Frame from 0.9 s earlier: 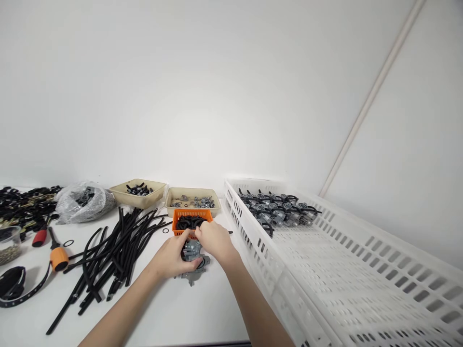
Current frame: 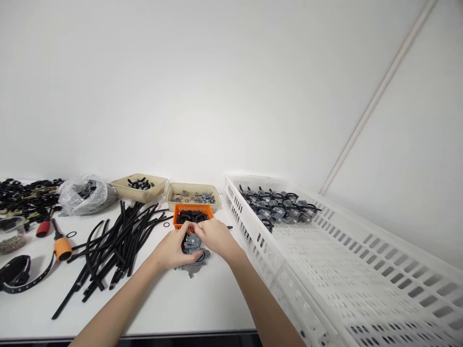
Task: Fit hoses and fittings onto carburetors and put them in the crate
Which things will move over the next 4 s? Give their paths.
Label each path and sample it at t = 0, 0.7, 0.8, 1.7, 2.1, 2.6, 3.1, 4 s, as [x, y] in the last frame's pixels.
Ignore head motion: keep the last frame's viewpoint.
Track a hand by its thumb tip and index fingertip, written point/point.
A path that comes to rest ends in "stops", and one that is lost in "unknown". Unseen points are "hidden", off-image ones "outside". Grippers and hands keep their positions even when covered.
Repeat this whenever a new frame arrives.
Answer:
left hand: [198, 253]/[197, 233] [198, 250]/[197, 231] [199, 250]/[197, 231] [197, 252]/[195, 224] stops
right hand: [197, 224]/[198, 239] [200, 231]/[196, 233] [197, 230]/[195, 231] [195, 235]/[199, 220] [195, 235]/[198, 219] [196, 235]/[197, 220] [201, 229]/[198, 218] [200, 232]/[199, 221]

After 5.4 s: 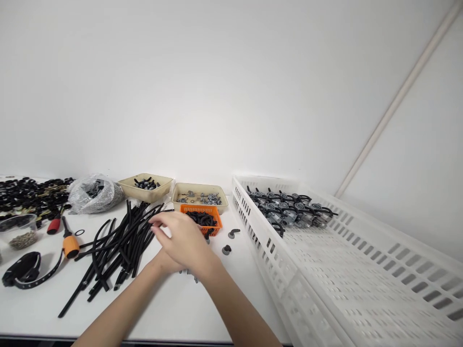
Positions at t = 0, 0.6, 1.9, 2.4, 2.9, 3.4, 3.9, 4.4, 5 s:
grey metal carburetor: [192, 271] [199, 246] [202, 244] [198, 245] [194, 265] [199, 263] stops
long black rubber hose: hidden hidden [165, 184] [156, 213] [207, 258] [257, 305] [248, 307] [243, 311] [231, 314]
left hand: [202, 239]/[200, 224] [202, 257]/[201, 227] [203, 256]/[201, 224] [204, 258]/[201, 226] [205, 246]/[207, 232] [207, 250]/[207, 235] [206, 244]/[204, 247] [204, 237]/[202, 245] [203, 237]/[201, 245]
right hand: [154, 227]/[145, 224] [129, 230]/[129, 233] [158, 189]/[160, 188] [136, 244]/[136, 246] [174, 208]/[167, 207] [237, 270]/[230, 269] [222, 277]/[221, 289] [217, 277]/[217, 283] [215, 282]/[218, 302]

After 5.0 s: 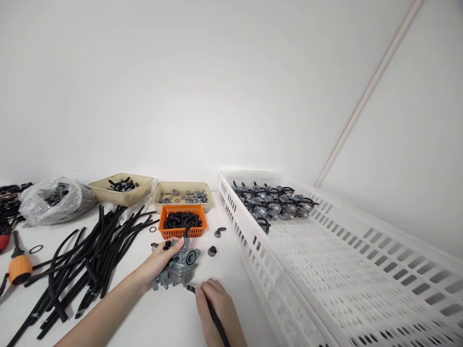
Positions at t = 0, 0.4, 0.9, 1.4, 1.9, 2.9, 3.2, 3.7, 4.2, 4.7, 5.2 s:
grey metal carburetor: [181, 265] [181, 265] [181, 265] [182, 266] [181, 266] [175, 267] [176, 272] [175, 283] [178, 288] [180, 285] [184, 282]
long black rubber hose: [216, 320] [216, 325] [208, 329] [204, 330] [217, 325] [218, 243] [204, 247] [196, 263] [195, 265] [191, 261] [191, 260]
left hand: [185, 238]/[185, 246] [185, 237]/[185, 247] [186, 237]/[184, 249] [187, 239]/[185, 249] [185, 238]/[184, 246] [173, 235]/[185, 243] [176, 240]/[187, 247] [175, 249]/[189, 258] [181, 256]/[193, 263] [182, 254]/[190, 245] [187, 253]/[186, 253]
right hand: [199, 286]/[202, 308] [198, 289]/[196, 309] [198, 291]/[190, 307] [197, 290]/[189, 305] [197, 288]/[198, 310] [193, 250]/[193, 248] [194, 256]/[200, 255] [192, 270]/[194, 261] [197, 281]/[198, 261] [200, 277]/[193, 256] [183, 297]/[194, 256]

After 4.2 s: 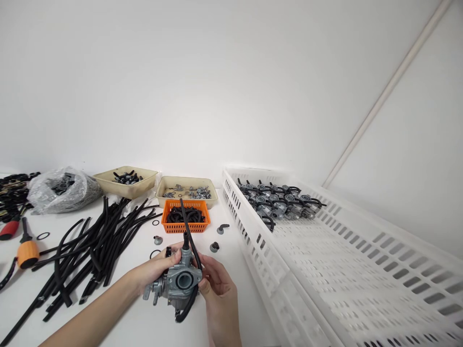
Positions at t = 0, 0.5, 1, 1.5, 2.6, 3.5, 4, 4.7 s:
grey metal carburetor: [180, 282] [182, 279] [186, 276] [189, 275] [199, 270] [197, 267] stops
long black rubber hose: [198, 260] [194, 256] [194, 255] [186, 247] [190, 260] [189, 259] stops
left hand: [184, 250]/[196, 258] [185, 248]/[193, 240] [190, 248]/[189, 248] [192, 248]/[190, 248] [192, 272]/[194, 260] [193, 278]/[192, 251] [193, 282]/[192, 250] [195, 295]/[193, 283]
right hand: [200, 276]/[201, 256] [203, 272]/[196, 251] [185, 291]/[197, 251] [189, 280]/[198, 251] [196, 273]/[207, 252] [203, 266]/[204, 250] stops

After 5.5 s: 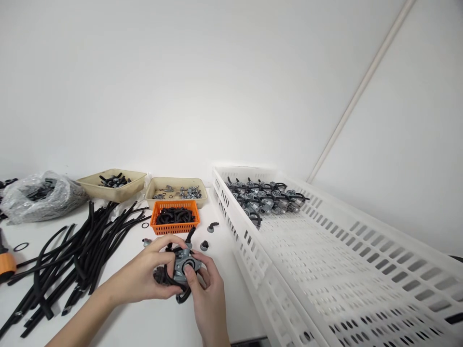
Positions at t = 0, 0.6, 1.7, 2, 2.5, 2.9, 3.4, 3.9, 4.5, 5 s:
grey metal carburetor: [184, 267] [187, 271] [183, 267] [183, 266] [182, 262] [182, 264] [183, 269] [184, 275] [184, 277] [174, 249]
long black rubber hose: [168, 262] [176, 275] [174, 260] [174, 258] [173, 257] [173, 258] [172, 269] [173, 275] [172, 276] [163, 255]
left hand: [175, 287]/[167, 280] [189, 303]/[178, 300] [182, 278]/[186, 238] [182, 276]/[186, 240] [178, 307]/[187, 237] [175, 289]/[186, 238] [177, 278]/[183, 237] [180, 296]/[184, 244] [181, 299]/[181, 243] [166, 257]/[160, 226]
right hand: [190, 263]/[190, 256] [187, 263]/[190, 253] [187, 263]/[190, 257] [188, 263]/[190, 256] [194, 265]/[194, 249] [195, 268]/[196, 250] [208, 257]/[204, 249] [192, 235]/[189, 232] [192, 235]/[188, 233] [164, 268]/[187, 227]

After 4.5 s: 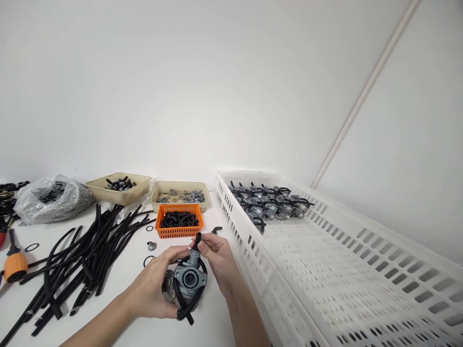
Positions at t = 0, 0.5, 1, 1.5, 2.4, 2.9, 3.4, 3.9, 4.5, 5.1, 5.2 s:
grey metal carburetor: [187, 280] [177, 253] [217, 261] outside [272, 230] [267, 227] stops
long black rubber hose: [176, 280] [167, 259] [209, 256] outside [272, 226] stops
left hand: [185, 303]/[185, 246] [170, 261]/[164, 229] [181, 271]/[157, 246] [181, 269]/[178, 245] [184, 267]/[185, 251] [184, 268]/[187, 254] [185, 269]/[187, 256] [185, 269]/[187, 258] [184, 271]/[189, 260] stops
right hand: [196, 239]/[191, 237] [169, 271]/[190, 231] [198, 270]/[225, 241] outside [277, 233]/[273, 214] [270, 232]/[268, 216] [271, 235]/[270, 218] [270, 230]/[267, 214] [268, 229]/[268, 214] stops

